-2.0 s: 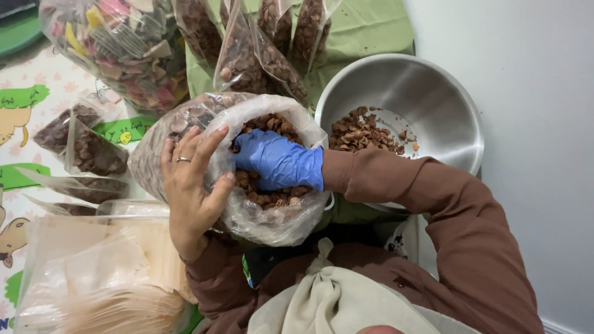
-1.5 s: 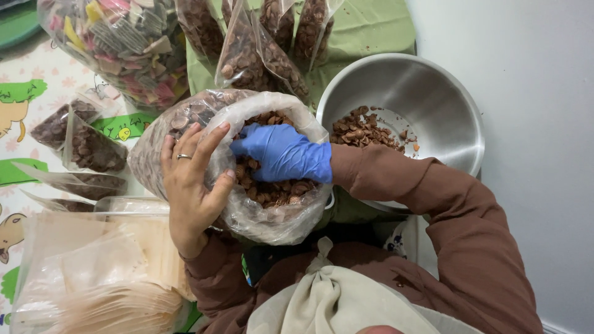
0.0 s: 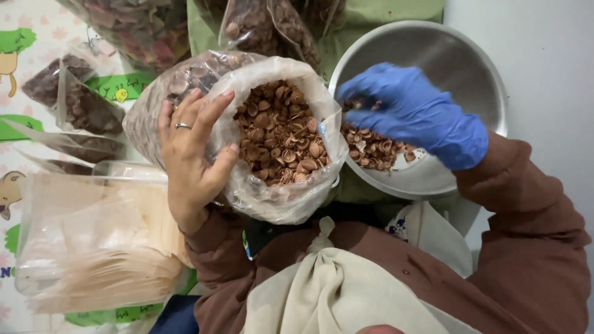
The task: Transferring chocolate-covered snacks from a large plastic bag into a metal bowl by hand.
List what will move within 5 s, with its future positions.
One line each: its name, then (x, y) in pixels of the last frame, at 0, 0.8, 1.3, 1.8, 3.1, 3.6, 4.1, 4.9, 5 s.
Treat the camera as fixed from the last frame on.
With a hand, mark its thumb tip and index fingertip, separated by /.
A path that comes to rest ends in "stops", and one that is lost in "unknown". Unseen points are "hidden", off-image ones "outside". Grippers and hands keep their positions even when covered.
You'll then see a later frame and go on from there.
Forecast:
handful of chocolate snacks: hidden hidden hidden hidden (257, 138) (261, 126) (347, 89) hidden hidden
right hand: (344, 115)/(337, 97) (269, 138)/(250, 109) (268, 171)/(243, 119) (264, 177)/(254, 124) (260, 155)/(246, 129) (266, 151)/(241, 120) (338, 120)/(327, 92) (361, 103)/(357, 86) (334, 115)/(317, 105)

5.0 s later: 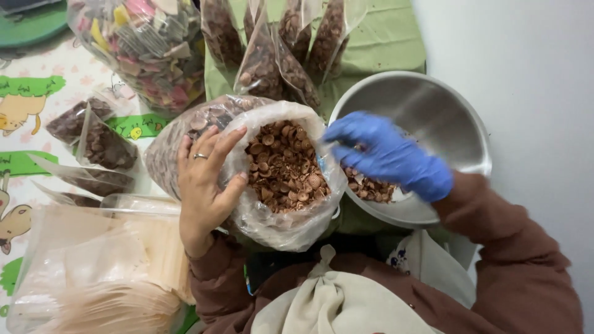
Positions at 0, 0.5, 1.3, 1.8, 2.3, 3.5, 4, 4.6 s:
handful of chocolate snacks: hidden hidden hidden hidden hidden (264, 167) (337, 115) hidden
right hand: (334, 149)/(319, 141) (254, 209)/(229, 150) (254, 204)/(244, 184) (268, 208)/(243, 164) (269, 205)/(236, 168) (256, 183)/(237, 153) (322, 144)/(317, 111) (370, 146)/(364, 119)

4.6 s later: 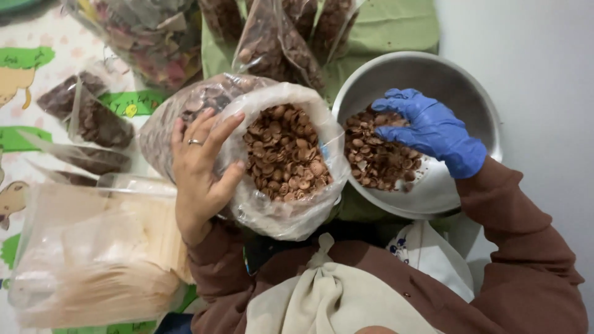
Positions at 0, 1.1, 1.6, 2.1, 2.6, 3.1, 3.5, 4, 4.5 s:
handful of chocolate snacks: hidden hidden hidden hidden hidden hidden (262, 147) (281, 139) (359, 122)
right hand: (377, 133)/(372, 104) (280, 159)/(261, 147) (244, 169)/(234, 117) (243, 192)/(231, 126) (259, 183)/(239, 146) (259, 173)/(239, 138) (250, 157)/(235, 130) (261, 152)/(246, 129) (328, 154)/(325, 107)

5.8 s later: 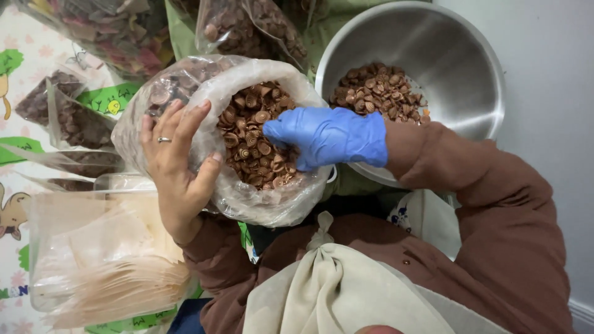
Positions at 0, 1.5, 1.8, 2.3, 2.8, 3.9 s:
right hand: (299, 163)/(283, 151) (276, 166)/(239, 113) (294, 156)/(264, 128) (258, 142)/(239, 107) (276, 133)/(283, 132) (283, 172)/(266, 128)

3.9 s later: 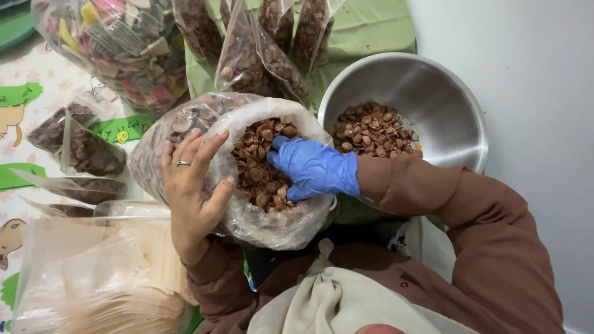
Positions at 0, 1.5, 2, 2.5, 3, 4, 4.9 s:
handful of chocolate snacks: hidden (274, 142) (386, 95) hidden hidden hidden hidden
handful of chocolate snacks: hidden hidden hidden hidden hidden (254, 179) (266, 152)
right hand: (288, 197)/(273, 156) (280, 158)/(252, 140) (376, 109)/(376, 99) (357, 116)/(353, 100) (251, 205)/(223, 149) (261, 203)/(235, 171) (261, 167)/(243, 151)

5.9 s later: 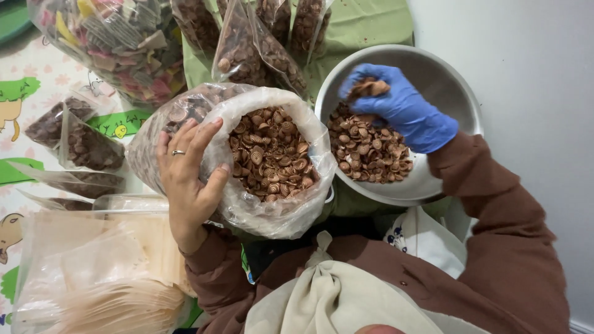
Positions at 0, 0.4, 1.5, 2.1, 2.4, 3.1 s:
handful of chocolate snacks: (368, 89) (393, 115) hidden hidden hidden hidden
right hand: (340, 107)/(343, 88) (386, 126)/(383, 110) (245, 198)/(216, 133) (248, 196)/(215, 143) (247, 192)/(226, 170) (253, 190)/(232, 161)

